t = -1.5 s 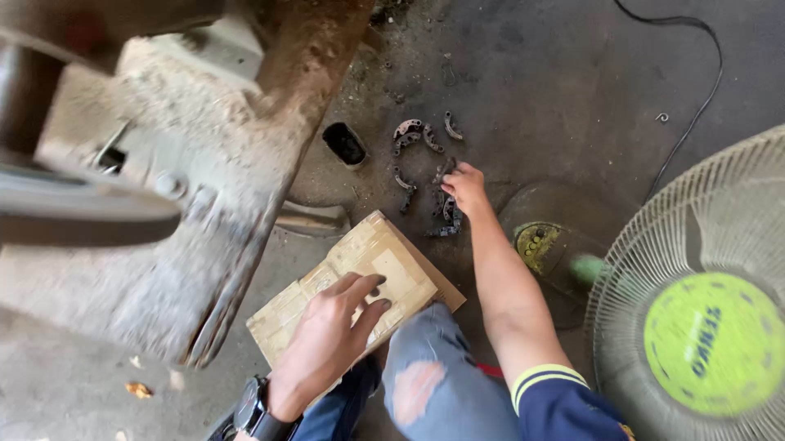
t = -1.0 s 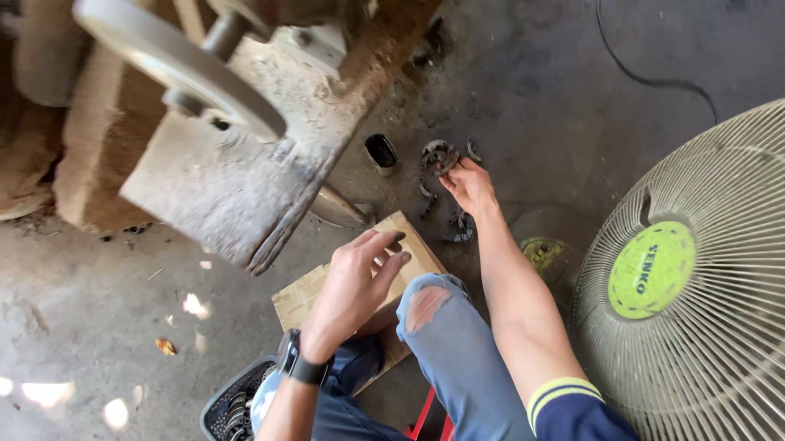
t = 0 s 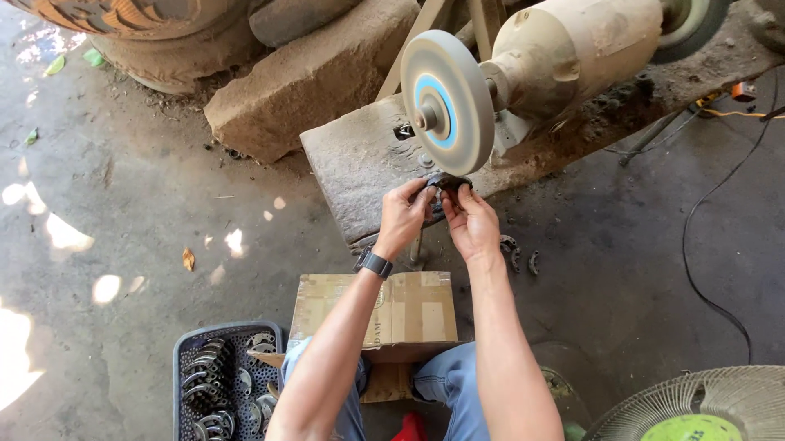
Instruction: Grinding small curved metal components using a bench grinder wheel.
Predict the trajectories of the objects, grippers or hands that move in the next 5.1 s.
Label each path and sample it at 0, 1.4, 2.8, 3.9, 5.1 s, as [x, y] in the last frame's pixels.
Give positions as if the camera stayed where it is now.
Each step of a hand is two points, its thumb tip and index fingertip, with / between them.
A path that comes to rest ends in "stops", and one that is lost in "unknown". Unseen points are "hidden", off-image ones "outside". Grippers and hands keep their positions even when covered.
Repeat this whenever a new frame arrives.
curved metal clutch shoe: [446, 181] [443, 180] [434, 179] [429, 181] [440, 180]
left hand: [432, 190]/[433, 184] [436, 178]/[434, 172] [427, 187]/[426, 178] [410, 193]/[410, 181] [426, 188]/[426, 178]
right hand: [466, 185]/[458, 182] [468, 182]/[456, 177] [459, 180]/[451, 172] [448, 184]/[438, 179] [461, 185]/[452, 181]

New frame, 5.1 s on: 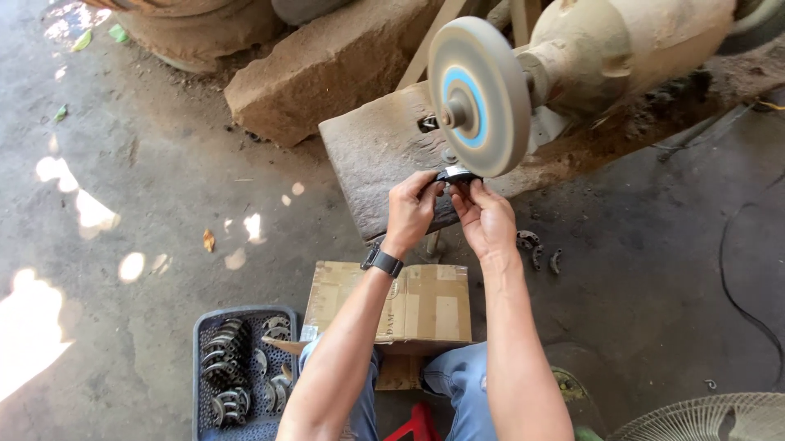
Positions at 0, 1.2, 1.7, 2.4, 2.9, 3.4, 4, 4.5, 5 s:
curved metal clutch shoe: [454, 175] [436, 173] [433, 175] [436, 170] [428, 171] [430, 171] [424, 169] [431, 172] [433, 171]
left hand: [439, 184]/[439, 174] [417, 191]/[416, 179] [423, 195]/[422, 198] [421, 188]/[420, 181] [410, 190]/[410, 180] [417, 192]/[417, 188] [413, 187]/[413, 178] [417, 190]/[418, 180] [421, 187]/[419, 176]
right hand: [476, 180]/[467, 175] [453, 176]/[444, 171] [454, 175]/[448, 169] [456, 171]/[450, 166] [446, 174]/[437, 168] [448, 173]/[440, 167] [447, 169]/[439, 164] [453, 173]/[446, 167] [457, 173]/[449, 167]

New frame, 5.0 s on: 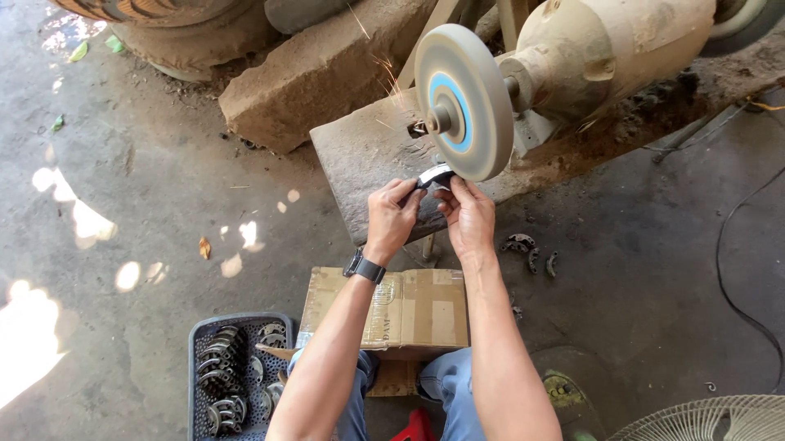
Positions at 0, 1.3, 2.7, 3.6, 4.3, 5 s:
left hand: [421, 191]/[418, 180] [415, 192]/[413, 182] [418, 192]/[416, 181] [418, 190]/[415, 178] [420, 190]/[417, 181] [434, 197]/[433, 189]
right hand: [457, 177]/[449, 171] [448, 175]/[441, 170] [451, 174]/[444, 169] [451, 176]/[444, 171] [454, 178]/[447, 173] [472, 181]/[464, 174]

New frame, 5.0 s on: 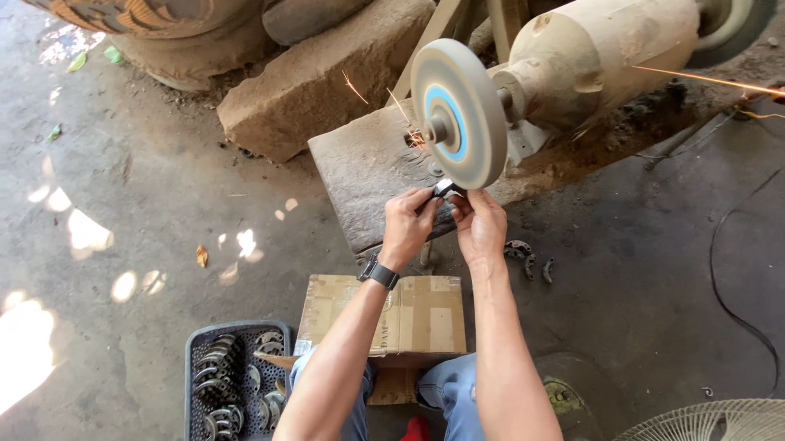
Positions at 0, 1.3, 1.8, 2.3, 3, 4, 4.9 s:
curved metal clutch shoe: [445, 187] [455, 190] [464, 187] [440, 180] [439, 177] [444, 178] [428, 182]
left hand: [437, 200]/[436, 192] [452, 200]/[448, 196] [462, 191]/[460, 183] [421, 197]/[420, 187] [429, 192]/[426, 182] [429, 198]/[427, 189] [416, 200]/[414, 190]
right hand: [474, 185]/[466, 178] [487, 183]/[477, 178] [500, 182]/[490, 179] [462, 183]/[450, 181] [462, 181]/[453, 175] [461, 180]/[454, 176] [450, 184]/[443, 178]

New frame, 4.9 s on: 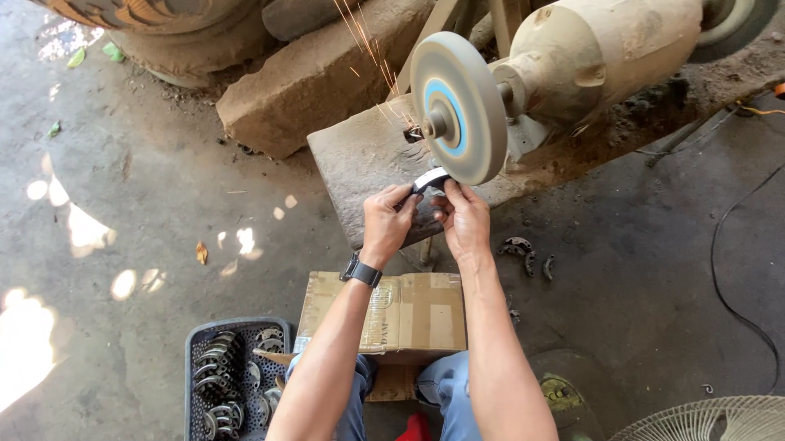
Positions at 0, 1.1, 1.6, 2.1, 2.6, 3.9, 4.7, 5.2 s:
curved metal clutch shoe: [429, 179] [432, 184] [465, 186] [472, 185] [450, 180] [453, 178] [465, 177] [444, 175]
left hand: [417, 197]/[415, 188] [411, 198]/[410, 187] [453, 194]/[448, 186] [464, 191]/[461, 183] [428, 197]/[426, 185] [443, 199]/[448, 197] [444, 183]/[452, 168] [421, 189]/[425, 174]
right hand: [451, 182]/[445, 175] [450, 190]/[442, 183] [492, 185]/[481, 180] [504, 182]/[492, 177] [468, 184]/[456, 182] [469, 173]/[459, 174] [485, 182]/[477, 176] [465, 177]/[458, 172]

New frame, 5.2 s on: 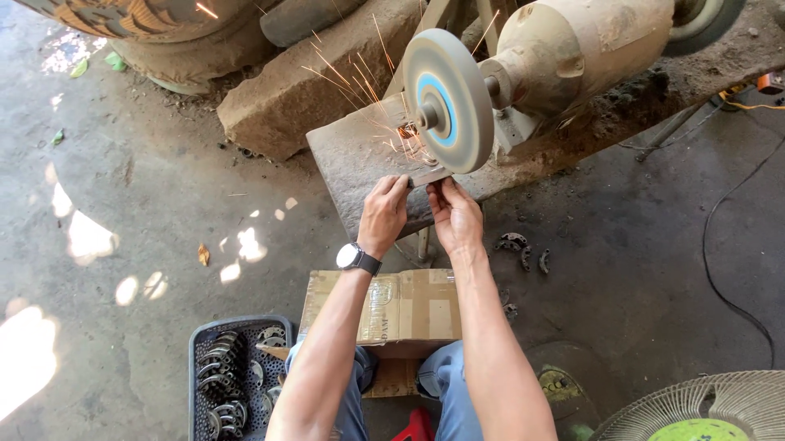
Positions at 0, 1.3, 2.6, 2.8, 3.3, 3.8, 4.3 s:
curved metal clutch shoe: [428, 178] [295, 313] [246, 383] [238, 375] hidden hidden hidden
left hand: [406, 192]/[408, 177] [304, 353]/[296, 336] [251, 395]/[252, 392] [245, 386]/[243, 378] [316, 316]/[311, 304] [550, 367]/[551, 350] [499, 348]/[500, 339]
right hand: [449, 179]/[442, 174] [312, 295]/[304, 289] [209, 389]/[208, 375] [213, 383]/[212, 368] [459, 239]/[455, 247] [582, 291]/[572, 302] [522, 284]/[538, 278]

